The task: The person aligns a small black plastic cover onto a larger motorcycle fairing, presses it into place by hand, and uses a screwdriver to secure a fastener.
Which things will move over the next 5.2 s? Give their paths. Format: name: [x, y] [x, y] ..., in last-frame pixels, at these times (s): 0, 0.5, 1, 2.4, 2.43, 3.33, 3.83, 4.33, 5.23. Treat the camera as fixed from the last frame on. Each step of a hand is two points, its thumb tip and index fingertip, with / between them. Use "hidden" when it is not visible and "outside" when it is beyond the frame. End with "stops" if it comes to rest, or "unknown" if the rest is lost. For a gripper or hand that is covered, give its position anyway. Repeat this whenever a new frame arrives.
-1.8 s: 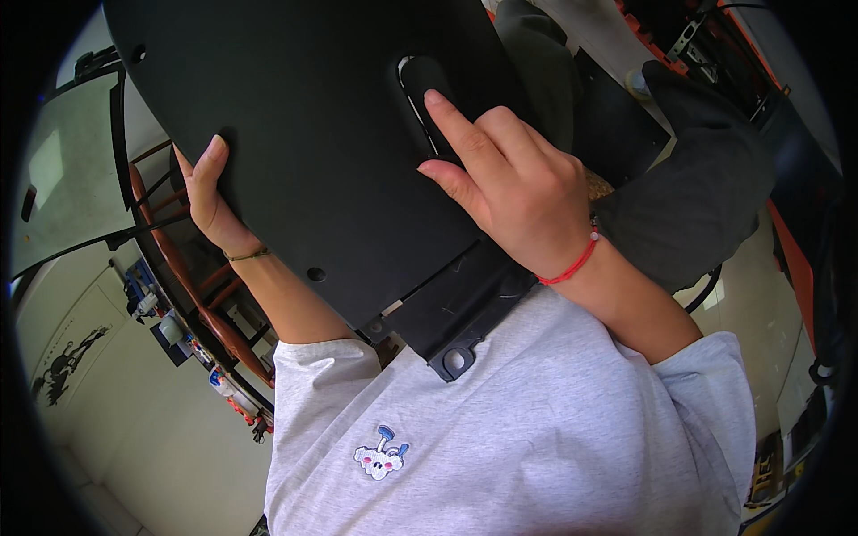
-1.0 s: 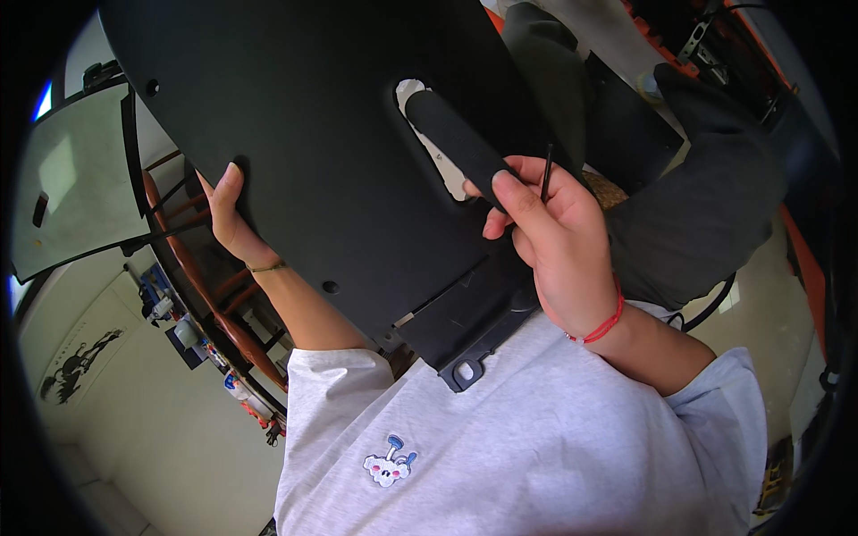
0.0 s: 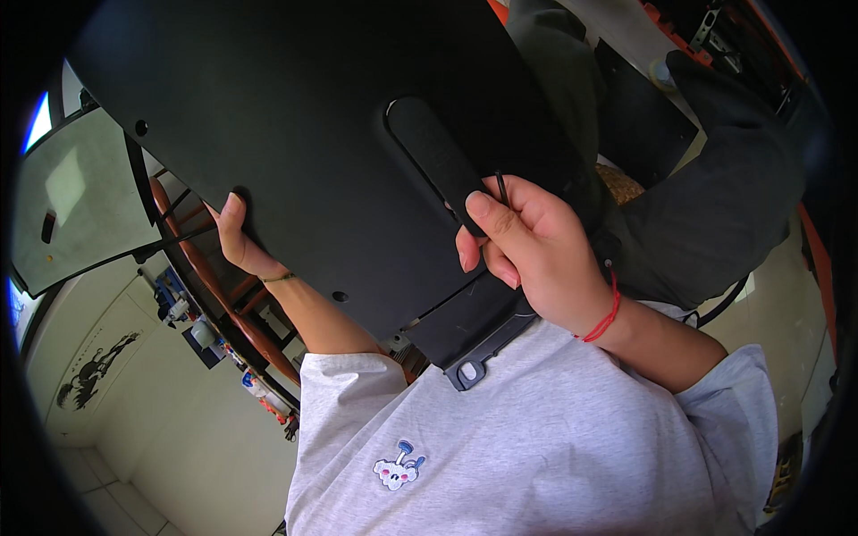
large black fairing panel with yellow label: [315, 94] [310, 96] [317, 95] [329, 87] [329, 87] [332, 93] [347, 86] [375, 95] [512, 98]
small black oval plastic cover: [434, 155] [429, 166] [428, 167] [448, 165] [447, 165] [459, 169] [478, 170] [479, 156] [658, 118]
small black snips: [503, 192] [487, 190] [476, 193] [513, 205] [512, 204] hidden hidden hidden hidden
left hand: [232, 208]/[223, 162] [219, 209]/[223, 174] [223, 220]/[221, 174] [234, 191]/[226, 151] [234, 192]/[226, 151] [232, 203]/[216, 154] [229, 203]/[205, 145] [221, 186]/[219, 138] [486, 182]/[471, 145]
right hand: [471, 194]/[466, 228] [460, 197]/[449, 232] [460, 200]/[447, 235] [482, 207]/[476, 246] [482, 207]/[476, 245] [473, 198]/[488, 252] [479, 195]/[542, 260] [472, 173]/[547, 247] [655, 128]/[728, 177]

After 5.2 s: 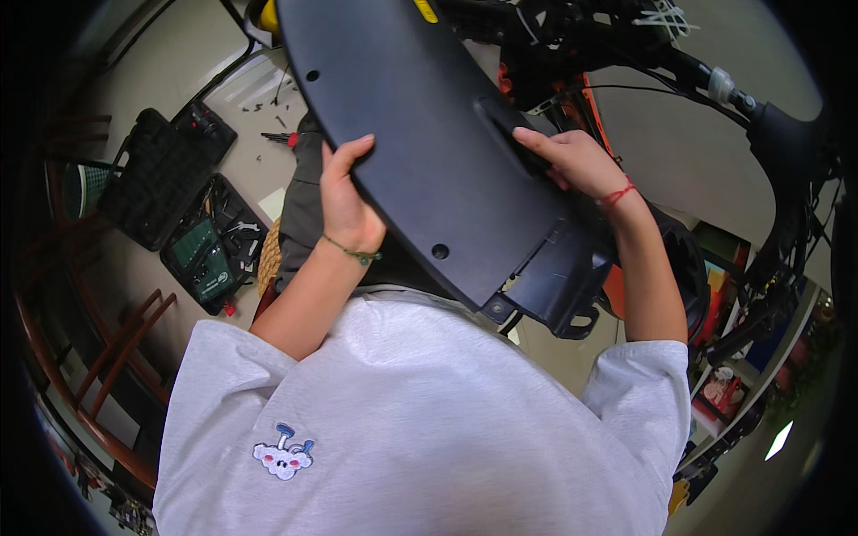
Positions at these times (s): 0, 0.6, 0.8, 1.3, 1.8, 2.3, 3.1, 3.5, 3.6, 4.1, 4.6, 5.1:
large black fairing panel with yellow label: [429, 87] [436, 143] [445, 159] stops
small black oval plastic cover: [516, 134] [515, 175] [519, 191] [506, 206] [507, 210] [507, 214] [503, 225] [506, 225] [506, 224] [509, 215] stops
small black snips: hidden hidden hidden [546, 232] [537, 236] [532, 240] [530, 253] stops
left hand: [373, 141]/[362, 114] [394, 243]/[391, 248] [384, 279]/[384, 283] [471, 205]/[500, 184] [467, 208]/[491, 194] [475, 208]/[494, 198] [473, 220]/[491, 213] [481, 220]/[498, 213] [484, 220]/[500, 213] [474, 208]/[507, 186] stops
right hand: [517, 136]/[554, 180] [523, 188]/[544, 207] [532, 216]/[535, 204] [525, 233]/[521, 209] [521, 233]/[519, 210] [516, 227]/[526, 221] [508, 259]/[527, 239] [511, 255]/[531, 231] [513, 256]/[533, 230] [517, 252]/[535, 225] [515, 249]/[533, 235] [517, 246]/[534, 245]

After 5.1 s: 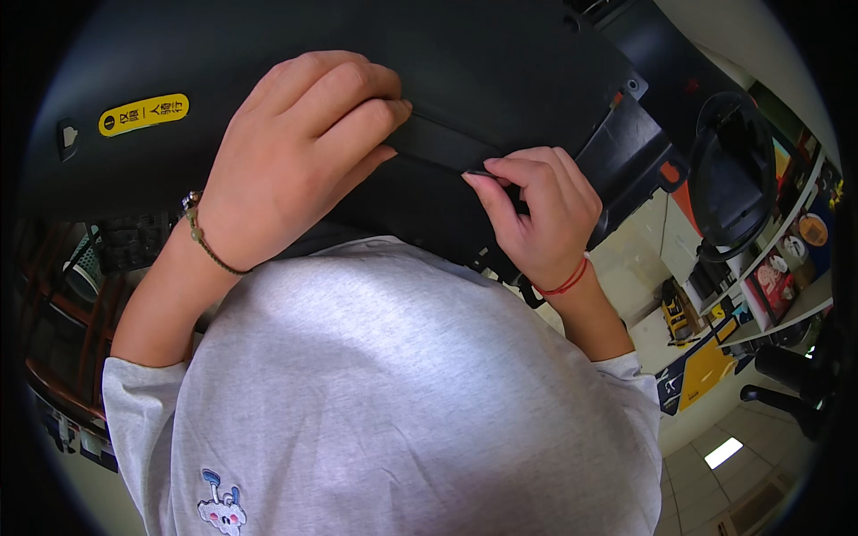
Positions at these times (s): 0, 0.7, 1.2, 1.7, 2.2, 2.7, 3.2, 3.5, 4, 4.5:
large black fairing panel with yellow label: [308, 107] [324, 109] [332, 94] [340, 95] [345, 99] [326, 95] [319, 99] [326, 96] [323, 97] [316, 77]
small black oval plastic cover: [437, 142] [432, 126] [440, 123] [446, 130] stops
small black snips: [491, 176] [488, 156] [512, 169] [502, 209] [486, 174] [492, 178] [483, 191] [490, 185] [483, 173] [478, 169]
left hand: [369, 156]/[405, 108] [389, 137]/[422, 31] [402, 137]/[439, 28] [395, 132]/[454, 21] [414, 142]/[471, 28] [417, 148]/[486, 29] [409, 154]/[478, 27] [412, 152]/[480, 30] [420, 150]/[479, 28] outside
right hand: [473, 174]/[499, 172] [468, 148]/[499, 157] [478, 160]/[514, 171] [486, 209]/[490, 203] [487, 193]/[491, 193] [491, 195]/[493, 190] [478, 208]/[479, 208] [485, 199]/[484, 199] [480, 189]/[466, 189] [474, 184]/[454, 182]

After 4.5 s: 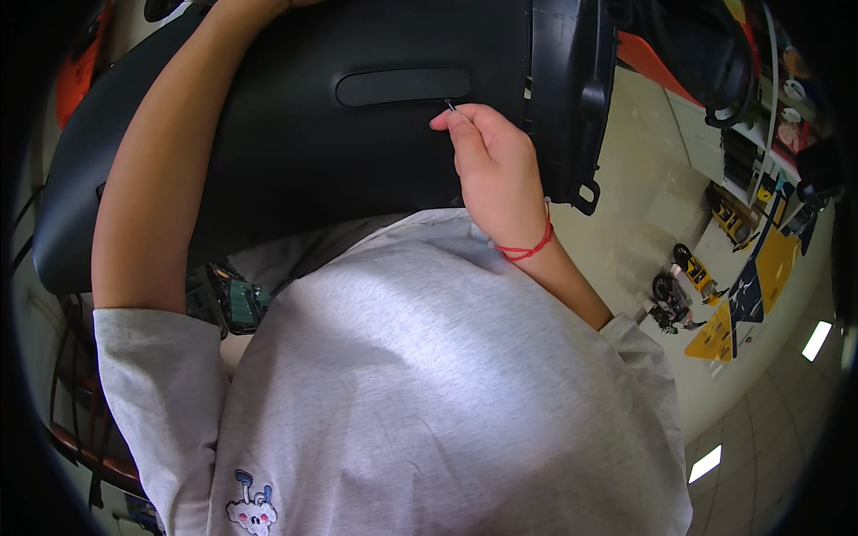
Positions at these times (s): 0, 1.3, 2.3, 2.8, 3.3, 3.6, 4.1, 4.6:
large black fairing panel with yellow label: [295, 107] [296, 111] [298, 112] [313, 108] [300, 110] [295, 110] [292, 128] [306, 108]
small black snips: [452, 107] hidden [373, 123] [371, 123] [370, 122] [417, 174] outside hidden
right hand: [454, 119]/[440, 129] [447, 111]/[426, 115] [376, 131]/[358, 143] [387, 120]/[372, 132] [381, 127]/[363, 145] [427, 185]/[402, 191] outside outside

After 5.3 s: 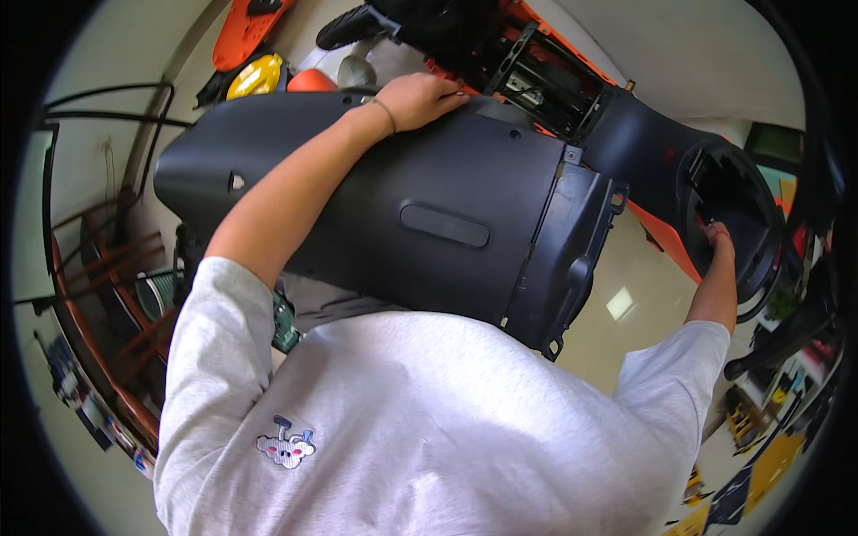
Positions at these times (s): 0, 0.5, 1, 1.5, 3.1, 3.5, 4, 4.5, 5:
large black fairing panel with yellow label: [355, 201] [357, 205] [367, 198] [379, 208] [310, 219] [281, 232] [242, 264] [251, 313] [206, 300]
red-handled screwdriver: [704, 224] [733, 231] [510, 375] [508, 344] [561, 238] [493, 186] [487, 180] [466, 196] [441, 197]
left hand: [450, 101]/[439, 101] [477, 109]/[470, 105] [471, 98]/[459, 99] [473, 101]/[463, 103] [251, 90]/[263, 82] [220, 122]/[227, 119] [189, 194]/[200, 195] [197, 226]/[211, 222] [211, 238]/[216, 236]
right hand: [692, 219]/[699, 220] [733, 254]/[743, 247] [519, 438]/[523, 403] [485, 401]/[496, 364] [513, 177]/[513, 176] [474, 184]/[477, 183] [483, 184]/[481, 178] [447, 197]/[460, 190] [420, 193]/[436, 195]

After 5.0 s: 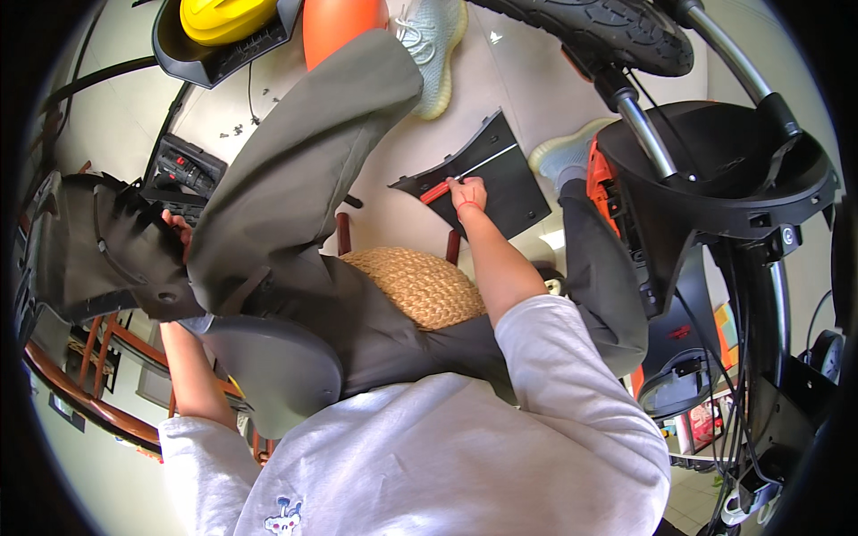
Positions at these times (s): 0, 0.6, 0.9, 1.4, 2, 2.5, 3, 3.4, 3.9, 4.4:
large black fairing panel with yellow label: [174, 306] [163, 325] [166, 309] [284, 288] [370, 339] [452, 337] [461, 354] [472, 434] stops
small black oval plastic cover: [350, 200] [385, 197] [413, 196] [480, 195] hidden hidden [564, 464] [523, 459] [538, 453] [534, 437]
left hand: [166, 219]/[173, 221] [170, 239]/[184, 237] [173, 237]/[189, 233] [171, 217]/[194, 208] [288, 336]/[280, 297] [633, 335]/[613, 295] [636, 354]/[625, 323] [504, 460]/[521, 445] [487, 448]/[514, 446] [484, 432]/[501, 435]
right hand: [449, 179]/[464, 184] [352, 213]/[358, 213] [354, 197]/[359, 199] [502, 219]/[490, 212] [598, 394]/[604, 374] [578, 394]/[585, 380] [552, 465]/[576, 447] [512, 450]/[509, 444] [547, 446]/[560, 434] [547, 427]/[557, 415]

